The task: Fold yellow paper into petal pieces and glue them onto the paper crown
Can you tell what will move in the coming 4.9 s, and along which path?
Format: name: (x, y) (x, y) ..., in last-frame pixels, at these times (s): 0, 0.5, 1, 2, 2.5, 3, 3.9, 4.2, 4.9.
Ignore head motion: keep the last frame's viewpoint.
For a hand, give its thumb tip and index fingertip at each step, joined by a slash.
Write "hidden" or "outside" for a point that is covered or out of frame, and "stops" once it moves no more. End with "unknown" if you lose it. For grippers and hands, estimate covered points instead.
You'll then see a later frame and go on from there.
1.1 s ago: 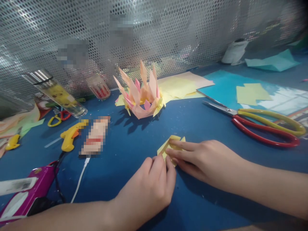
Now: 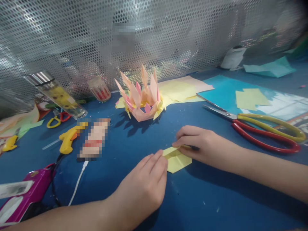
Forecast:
folded yellow paper piece: (176, 158) (176, 159) (176, 159) (177, 160) (177, 159) (175, 160) (178, 164) (179, 167) (181, 170)
left hand: (160, 171)/(169, 163) (167, 175)/(172, 165) (169, 180)/(173, 167) (163, 180)/(171, 170) (166, 178)/(171, 171) (168, 166)/(163, 158) (167, 165)/(167, 159) (162, 164)/(165, 163) (168, 163)/(163, 167)
right hand: (180, 144)/(175, 150) (184, 152)/(183, 156) (185, 153)/(182, 156) (186, 151)/(184, 155) (185, 151)/(198, 156) (180, 152)/(181, 153) (182, 163)/(175, 160) (175, 176)/(164, 152) (169, 164)/(167, 157)

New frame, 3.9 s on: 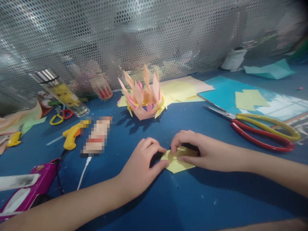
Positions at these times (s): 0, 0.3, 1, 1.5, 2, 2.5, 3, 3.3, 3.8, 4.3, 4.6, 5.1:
folded yellow paper piece: (178, 160) (179, 162) (181, 164) (181, 162) (174, 154) (173, 155) (172, 152) (172, 151) (171, 150) stops
left hand: (168, 161)/(168, 155) (163, 160)/(166, 159) (169, 158)/(164, 162) (167, 149)/(160, 157) (166, 148)/(160, 157) (166, 160)/(170, 159) (164, 149)/(160, 157) (165, 148)/(162, 151) (165, 156)/(166, 160) (164, 157)/(166, 163) (165, 152)/(164, 158) (165, 148)/(162, 156)
right hand: (182, 158)/(176, 156) (175, 170)/(165, 148) (170, 158)/(168, 153) (170, 156)/(182, 159) (172, 149)/(181, 155) (184, 162)/(183, 162) (176, 146)/(187, 156) (176, 146)/(189, 153) (183, 158)/(183, 163) (186, 158)/(192, 165) (184, 154)/(189, 161) (182, 148)/(191, 156)

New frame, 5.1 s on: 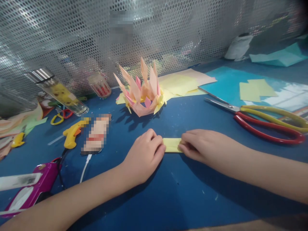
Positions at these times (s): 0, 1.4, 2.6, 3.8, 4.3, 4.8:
left hand: (164, 144)/(161, 153) (164, 148)/(172, 147) (164, 147)/(167, 143) (164, 153)/(167, 153) (164, 161)/(170, 153) (164, 160)/(166, 158)
right hand: (182, 144)/(191, 152) (174, 139)/(176, 142) (177, 140)/(177, 145) (183, 149)/(182, 155) (183, 149)/(183, 153) (180, 152)/(188, 149)

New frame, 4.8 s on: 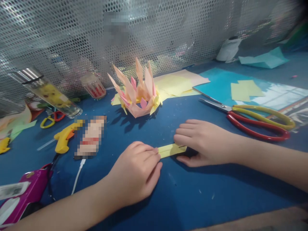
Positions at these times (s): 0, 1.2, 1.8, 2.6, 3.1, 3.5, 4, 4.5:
folded yellow paper piece: (170, 150) (166, 151) (169, 155) (170, 152) (173, 156) (173, 161) stops
left hand: (160, 163)/(162, 160) (165, 153)/(155, 142) (173, 156)/(172, 143) (171, 153)/(162, 143) (177, 171)/(168, 164) (176, 171)/(168, 168) (174, 170)/(169, 172) (174, 170)/(173, 172)
right hand: (176, 153)/(184, 150) (169, 158)/(168, 152) (170, 153)/(164, 129) (172, 146)/(167, 145) (177, 152)/(172, 157) (182, 157)/(175, 162) (187, 158)/(175, 162) (202, 173)/(179, 168)

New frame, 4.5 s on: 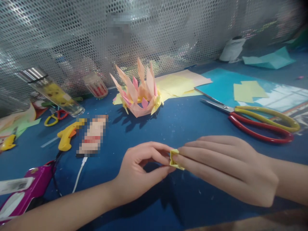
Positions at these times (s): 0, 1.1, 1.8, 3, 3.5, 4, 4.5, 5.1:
folded yellow paper piece: (174, 159) (175, 157) (175, 153) (165, 154) (159, 154) (160, 155) (167, 154) (169, 151)
left hand: (174, 169)/(173, 171) (172, 160)/(179, 148) (171, 158)/(177, 138) (165, 148)/(153, 125) (159, 144)/(149, 128) (158, 146)/(154, 135) (168, 161)/(156, 140) (165, 151)/(158, 131)
right hand: (202, 172)/(179, 168) (193, 167)/(186, 165) (187, 155)/(182, 157) (175, 155)/(169, 153) (172, 142)/(172, 141) (163, 151)/(165, 153) (164, 148)/(167, 151) (172, 146)/(169, 145)

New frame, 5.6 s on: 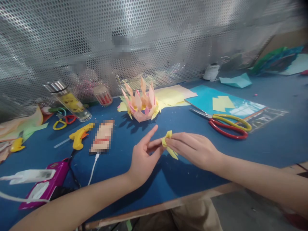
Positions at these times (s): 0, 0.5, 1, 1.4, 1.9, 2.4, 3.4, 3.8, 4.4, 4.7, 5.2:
folded yellow paper piece: (168, 144) (166, 143) (169, 147) (166, 143) (164, 146) (158, 148) (165, 155) (167, 158) (168, 162) stops
left hand: (166, 144)/(156, 126) (165, 144)/(155, 126) (167, 144)/(154, 126) (164, 139)/(152, 126) (163, 139)/(154, 127) (160, 143)/(152, 129) (165, 152)/(159, 137) (169, 154)/(162, 138) (169, 157)/(163, 138) (169, 154)/(163, 138) (170, 156)/(164, 136)
right hand: (174, 146)/(167, 145) (171, 142)/(167, 147) (173, 146)/(171, 148) (170, 142)/(169, 143) (171, 147)/(165, 146) (164, 142)/(167, 144) (166, 150)/(175, 157) (169, 154)/(178, 161) (170, 154)/(180, 164) stops

